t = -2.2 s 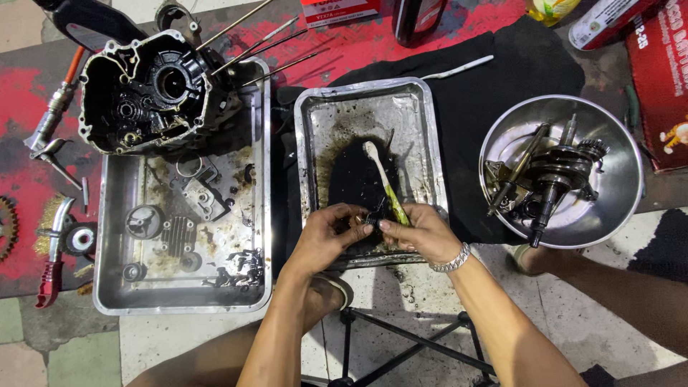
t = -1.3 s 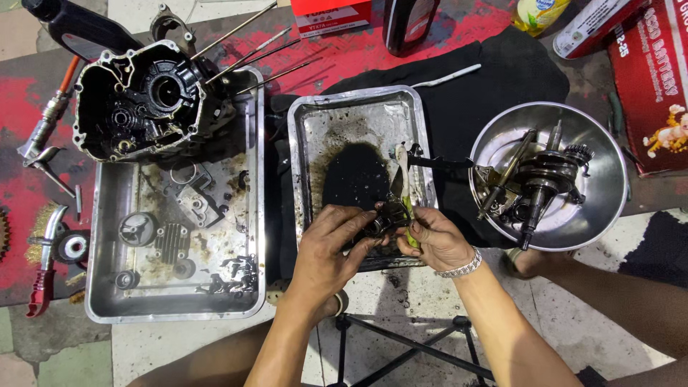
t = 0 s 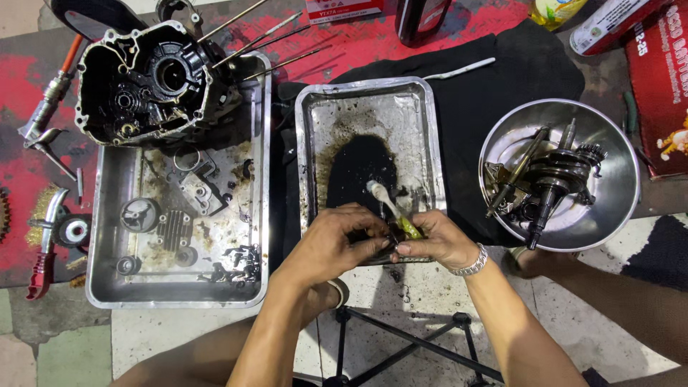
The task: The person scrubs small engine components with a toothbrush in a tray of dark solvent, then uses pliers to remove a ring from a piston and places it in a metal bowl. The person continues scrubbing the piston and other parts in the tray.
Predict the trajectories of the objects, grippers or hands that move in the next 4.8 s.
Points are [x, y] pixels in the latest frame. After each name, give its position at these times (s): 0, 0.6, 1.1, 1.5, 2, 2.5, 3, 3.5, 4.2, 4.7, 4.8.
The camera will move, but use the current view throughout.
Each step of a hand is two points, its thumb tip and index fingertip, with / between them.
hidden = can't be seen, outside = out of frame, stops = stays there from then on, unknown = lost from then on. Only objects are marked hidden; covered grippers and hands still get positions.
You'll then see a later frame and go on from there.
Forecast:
toothbrush with green and white handle: [397, 213] [391, 215] [408, 199] [415, 206] [413, 211] [404, 212] [393, 206] [370, 213] [372, 211] [388, 196] [386, 201]
dark metal shaft with lever arm: [391, 229] [392, 233] [395, 223] [401, 216] [399, 220] [396, 224] [386, 219] [371, 225] [375, 229] [382, 222] [381, 225]
left hand: [383, 246]/[383, 231] [386, 252]/[383, 236] [373, 248]/[372, 223] [393, 245]/[369, 215] [393, 246]/[368, 219] [390, 251]/[369, 226] [382, 234]/[366, 217] [380, 238]/[365, 230] [377, 238]/[369, 236] stops
right hand: [402, 251]/[395, 243] [405, 249]/[403, 251] [406, 247]/[397, 235] [405, 247]/[398, 225] [393, 258]/[389, 227] [392, 257]/[389, 221] [392, 251]/[384, 214] [378, 252]/[379, 218] [383, 248]/[371, 234] [396, 233]/[381, 227] [395, 234]/[384, 234]

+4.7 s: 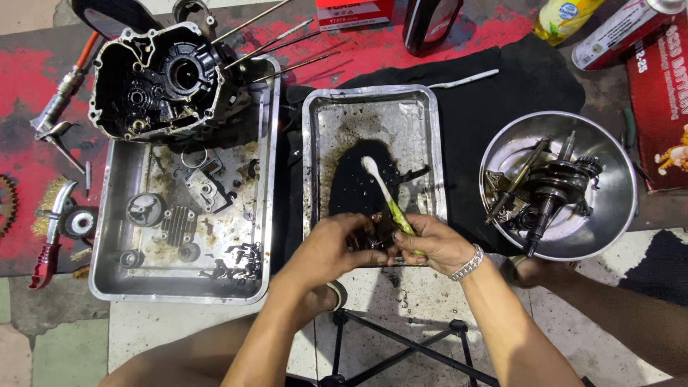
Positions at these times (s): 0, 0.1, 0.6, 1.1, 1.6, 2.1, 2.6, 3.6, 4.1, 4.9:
toothbrush with green and white handle: [390, 201] [388, 205] [402, 196] [403, 193] [399, 198] [427, 181] [408, 187] [397, 193] [393, 196] [411, 196]
dark metal shaft with lever arm: [384, 226] [383, 229] [391, 220] [395, 218] [395, 224] [416, 204] [399, 211] [386, 217] [384, 219] [401, 207]
small coiled metal spring: hidden hidden [376, 231] [378, 235] [376, 241] [353, 209] [372, 222] [371, 230] [373, 233] [347, 208]
left hand: [382, 261]/[373, 238] [378, 258]/[373, 236] [373, 243]/[369, 227] [372, 249]/[369, 228] [374, 252]/[370, 236] [350, 213]/[353, 215] [360, 222]/[365, 217] [375, 246]/[368, 224] [374, 244]/[365, 227] [365, 212]/[350, 200]
right hand: [398, 237]/[383, 231] [396, 238]/[385, 238] [405, 221]/[399, 222] [410, 218]/[392, 213] [412, 232]/[393, 216] [432, 210]/[429, 211] [412, 217]/[394, 205] [399, 223]/[381, 207] [397, 218]/[381, 214] [410, 213]/[402, 215]

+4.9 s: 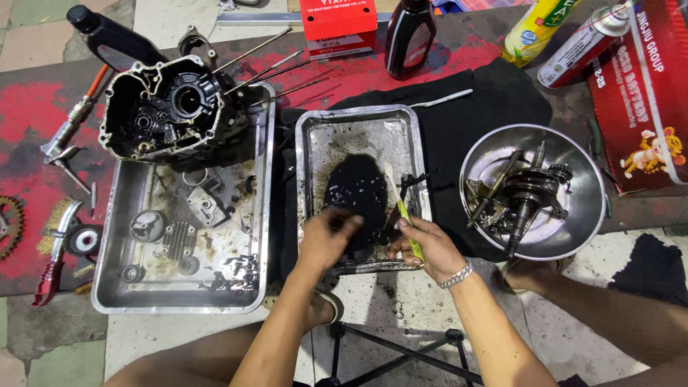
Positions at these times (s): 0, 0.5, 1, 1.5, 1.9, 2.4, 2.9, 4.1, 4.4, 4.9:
toothbrush with green and white handle: [401, 206] [405, 209] [397, 224] [376, 239] [387, 247] [396, 240] [386, 226] [379, 215] [380, 212] [390, 240]
dark metal shaft with lever arm: [392, 217] [356, 203] [358, 205] [355, 208] [367, 210] [363, 206] [353, 204] [351, 196] [352, 196] [359, 204]
small coiled metal spring: [343, 220] [330, 209] stops
left hand: [359, 222]/[345, 213] [361, 235]/[353, 221] [360, 236]/[351, 219] [362, 234]/[357, 224] [364, 238]/[361, 229] [360, 234]/[355, 224] [361, 228]/[354, 225] [362, 224]/[354, 223] [362, 223]/[353, 220] [362, 227]/[356, 215]
right hand: [401, 222]/[394, 225] [414, 225]/[417, 218] [409, 248]/[411, 226] [399, 267]/[389, 240] [400, 271]/[394, 250] [411, 267]/[407, 245] [404, 246]/[392, 226] [398, 232]/[386, 215] [402, 232]/[390, 211] [402, 263]/[397, 241]

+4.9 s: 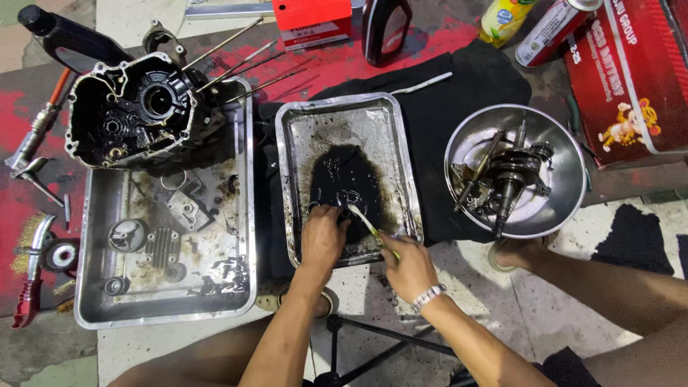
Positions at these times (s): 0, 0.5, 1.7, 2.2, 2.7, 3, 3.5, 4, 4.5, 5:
toothbrush with green and white handle: [374, 231] [374, 236] [387, 222] [371, 235] [367, 226] [377, 239] [382, 227] [383, 234] [375, 225] [366, 245]
dark metal shaft with lever arm: [341, 198] [340, 193] [332, 215] [339, 222] [342, 221] [347, 224] [341, 221] [349, 214] stops
left hand: [346, 221]/[339, 209] [342, 219]/[337, 207] [317, 217]/[308, 217] [332, 225]/[320, 230] [332, 221]/[320, 226] [334, 222]/[321, 226] [326, 218]/[322, 224] [330, 217]/[319, 223] stops
right hand: [388, 252]/[381, 231] [389, 261]/[382, 244] [396, 250]/[398, 222] [377, 265]/[381, 235] [379, 260]/[376, 226] [395, 280]/[388, 241] [415, 259]/[392, 227] [382, 258]/[385, 237] [371, 253]/[376, 235] [375, 276]/[373, 244]

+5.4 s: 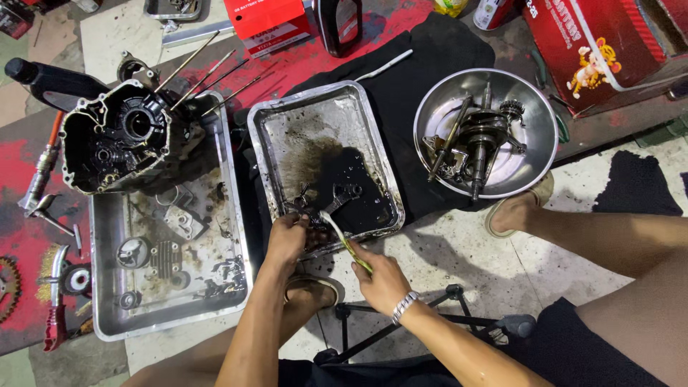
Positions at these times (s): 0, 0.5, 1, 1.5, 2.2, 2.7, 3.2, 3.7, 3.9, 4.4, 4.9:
toothbrush with green and white handle: [346, 243] [331, 246] [332, 230] [339, 247] [353, 219] [345, 226] [347, 205] [342, 213] [340, 199] [342, 203] [361, 209]
right hand: [355, 267]/[351, 242] [349, 276]/[342, 243] [348, 261]/[342, 230] [354, 273]/[346, 241] [365, 247]/[359, 220] [366, 248]/[358, 222] [364, 234]/[358, 206] [354, 241]/[352, 211] [350, 223]/[347, 194] [352, 234]/[352, 203] [376, 239]/[371, 207]

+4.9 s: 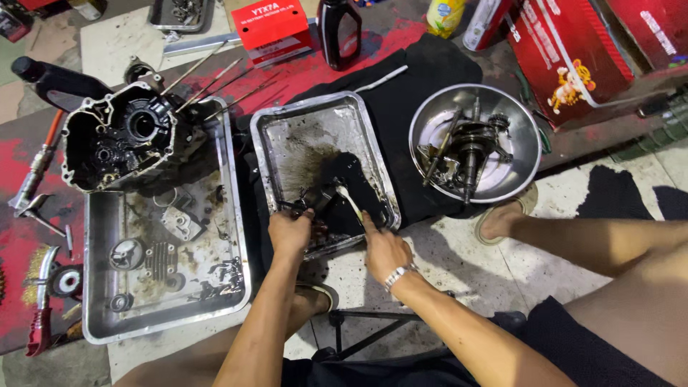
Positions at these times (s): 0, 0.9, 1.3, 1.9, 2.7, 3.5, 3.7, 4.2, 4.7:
toothbrush with green and white handle: [358, 213] [367, 211] [371, 207] [340, 226] [350, 215] [344, 223] [350, 208] [339, 218] [343, 207]
dark metal shaft with lever arm: [324, 202] [318, 207] [316, 215] [318, 218] [322, 215] stops
left hand: [309, 211]/[306, 219] [298, 217]/[291, 204] [298, 220]/[293, 219] [302, 217]/[294, 220] [307, 215]/[297, 215] [307, 213]/[297, 208] stops
right hand: [372, 241]/[367, 211] [373, 233]/[372, 205] [381, 231]/[377, 203] [355, 252]/[352, 224] [362, 249]/[360, 220] [354, 250]/[356, 222] [357, 234]/[360, 209] [353, 248]/[353, 222] [352, 233]/[352, 206]

